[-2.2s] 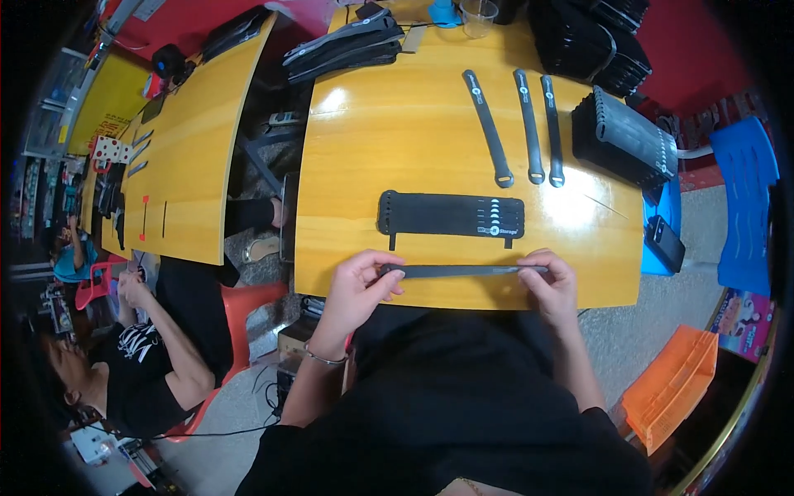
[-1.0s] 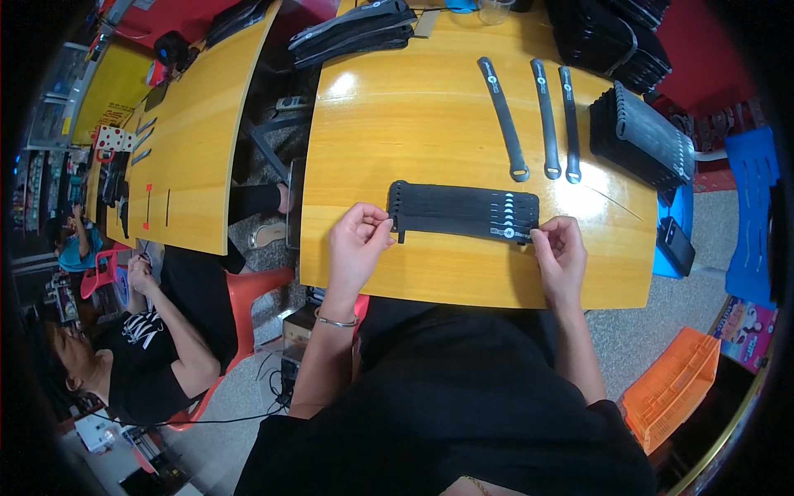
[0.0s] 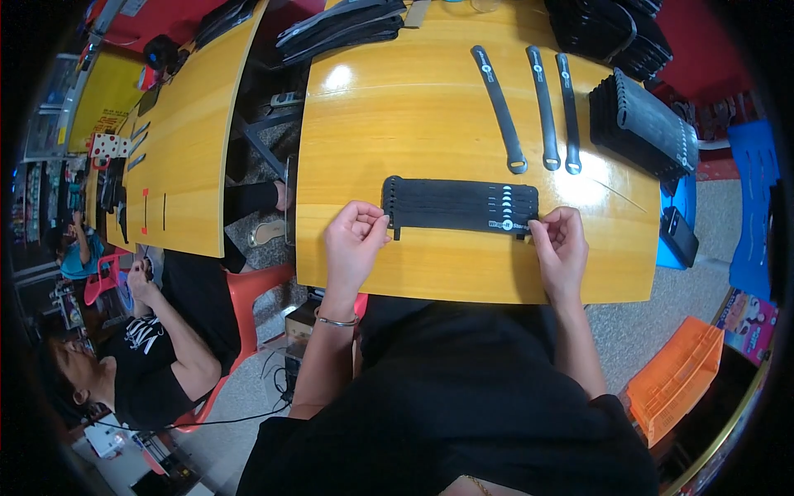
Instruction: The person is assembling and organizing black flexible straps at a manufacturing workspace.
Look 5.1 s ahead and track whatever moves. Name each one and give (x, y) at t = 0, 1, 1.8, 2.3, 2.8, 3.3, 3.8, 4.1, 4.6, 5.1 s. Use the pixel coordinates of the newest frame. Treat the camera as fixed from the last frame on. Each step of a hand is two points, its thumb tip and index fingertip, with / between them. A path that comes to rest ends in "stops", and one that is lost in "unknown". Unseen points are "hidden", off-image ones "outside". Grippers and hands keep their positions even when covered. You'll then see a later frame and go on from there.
black strap with white logo: (501, 108) (501, 108) (501, 108) (501, 108) (501, 108) (501, 108) (525, 174) (487, 251) (462, 236) (459, 227)
left hand: (389, 214)/(383, 210) (386, 214)/(382, 212) (386, 215)/(381, 213) (386, 215)/(382, 213) (421, 233)/(417, 209) (522, 269)/(528, 218) (474, 216)/(461, 176) (427, 248)/(434, 240) (386, 232)/(389, 222) (386, 222)/(382, 215)
right hand: (535, 218)/(551, 217) (529, 221)/(547, 219) (529, 221)/(547, 219) (531, 220)/(548, 219) (551, 234)/(544, 224) (519, 131)/(530, 111) (493, 181)/(494, 168) (526, 252)/(525, 243) (539, 241)/(540, 230) (535, 231)/(543, 226)

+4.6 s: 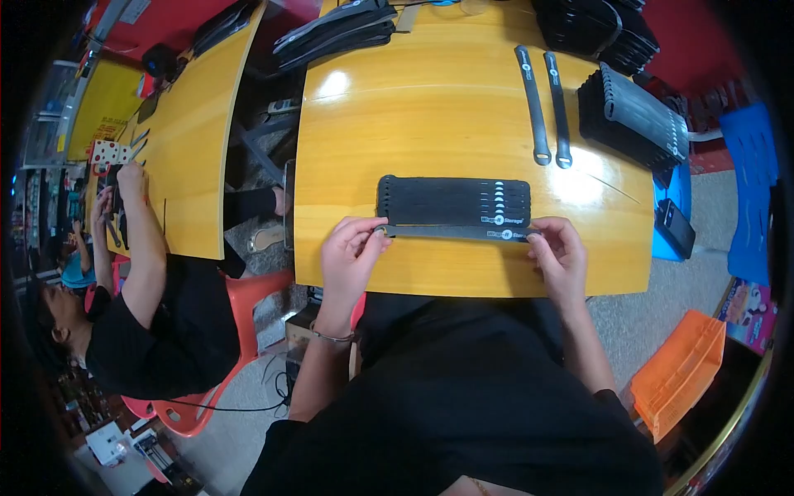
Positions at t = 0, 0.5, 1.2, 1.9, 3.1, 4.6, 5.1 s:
black strap with white logo: (535, 105) (535, 105) (535, 105) (535, 105) (535, 105) (535, 104) (500, 77)
left hand: (382, 231)/(385, 221) (382, 221)/(378, 215) (383, 219)/(379, 216) (384, 219)/(379, 216) (382, 220)/(378, 217) (460, 248)/(456, 195) (493, 250)/(478, 186)
right hand: (533, 235)/(533, 224) (529, 225)/(536, 220) (528, 223)/(535, 220) (527, 223)/(535, 219) (522, 221)/(536, 217) (545, 128)/(552, 111) (502, 108)/(508, 99)

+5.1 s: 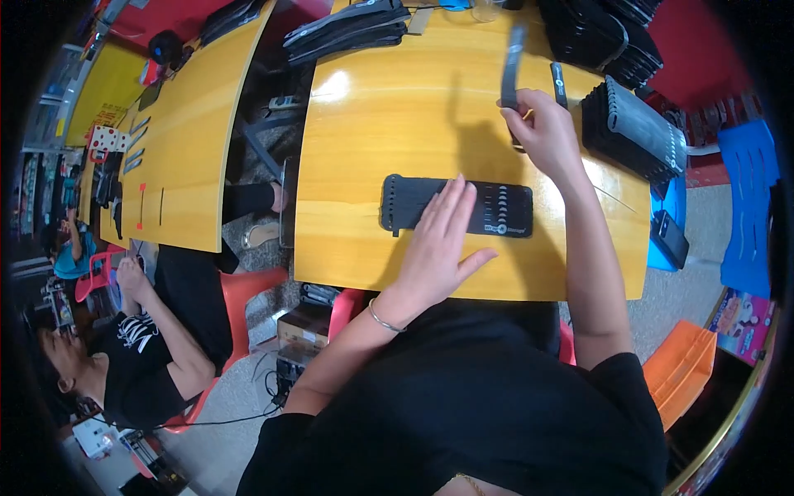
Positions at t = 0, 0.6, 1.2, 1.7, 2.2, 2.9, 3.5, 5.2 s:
black strap with white logo: (510, 84) (459, 253) (457, 236) stops
left hand: (494, 253)/(482, 189) (394, 255)/(404, 238) (383, 229)/(383, 225) stops
right hand: (508, 115)/(514, 106) (539, 249)/(537, 241) (533, 242)/(536, 236) (530, 238)/(536, 231) (528, 234)/(540, 230) stops

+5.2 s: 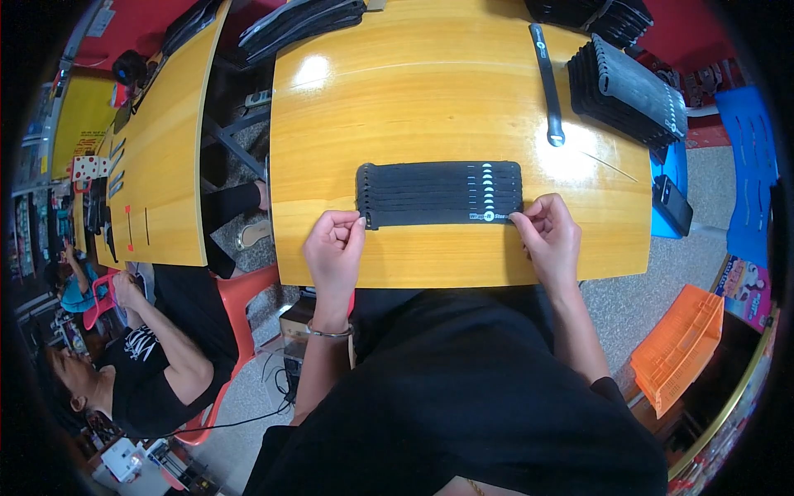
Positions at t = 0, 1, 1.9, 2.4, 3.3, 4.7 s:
black strap with white logo: (548, 84) (548, 84) (548, 84) (548, 84) (501, 151) (442, 226)
left hand: (365, 218)/(361, 213) (365, 219)/(363, 215) (364, 221)/(360, 217) (363, 221)/(358, 217) (432, 237)/(412, 185) (366, 224)/(362, 218)
right hand: (521, 209)/(533, 211) (519, 211)/(535, 209) (518, 210)/(534, 207) (524, 207)/(540, 199) (456, 187)/(461, 173) (527, 223)/(534, 218)

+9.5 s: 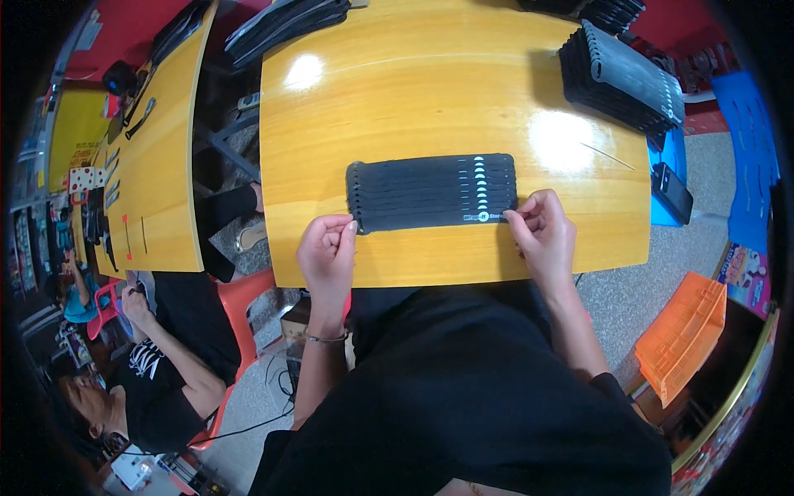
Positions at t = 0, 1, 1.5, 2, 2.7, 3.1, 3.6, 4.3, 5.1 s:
sheet of overlapping black straps: (431, 191) (431, 191) (431, 191) (431, 191) (431, 191) (430, 189) (405, 257) (444, 260) (417, 99)
left hand: (354, 223)/(352, 219) (358, 217)/(338, 182) (425, 185)/(407, 140) (445, 335)/(486, 253) outside (373, 252)/(358, 245) (385, 227)/(332, 176) (333, 199)/(352, 187) (414, 124)/(413, 79)
right hand: (512, 209)/(529, 209) (529, 200)/(536, 188) (412, 207)/(428, 140) (536, 169)/(532, 137) (516, 157)/(530, 131) (487, 135)/(510, 141) (450, 214)/(484, 220) (570, 203)/(582, 194) (438, 111)/(438, 63)

